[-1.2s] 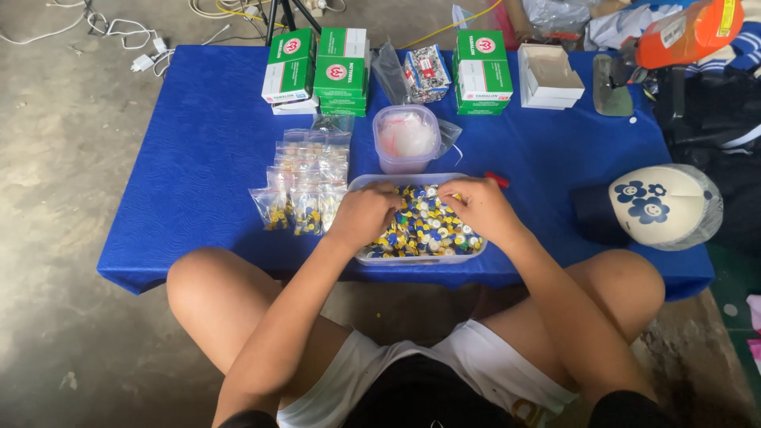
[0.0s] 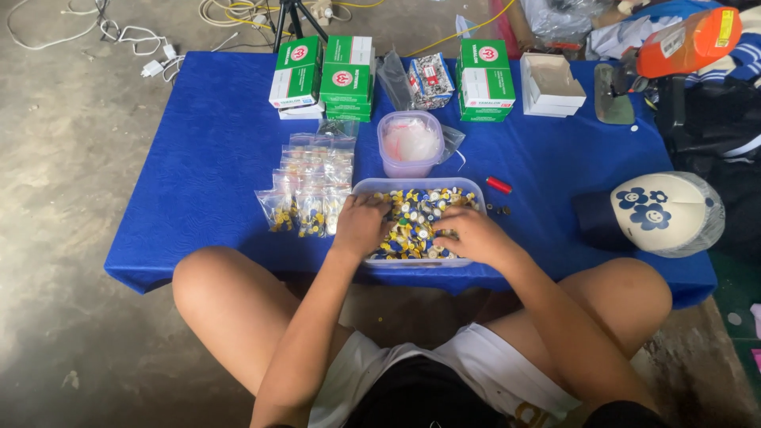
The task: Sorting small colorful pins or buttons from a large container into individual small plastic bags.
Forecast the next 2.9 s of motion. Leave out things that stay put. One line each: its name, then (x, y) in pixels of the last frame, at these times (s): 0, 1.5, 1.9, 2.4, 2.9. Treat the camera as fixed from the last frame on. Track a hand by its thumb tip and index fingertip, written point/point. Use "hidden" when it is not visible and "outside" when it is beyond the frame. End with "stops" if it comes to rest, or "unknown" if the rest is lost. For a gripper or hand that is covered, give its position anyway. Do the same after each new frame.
left hand: (392, 225)/(388, 210) (354, 222)/(347, 225) stops
right hand: (437, 241)/(433, 229) (479, 210)/(487, 212) stops

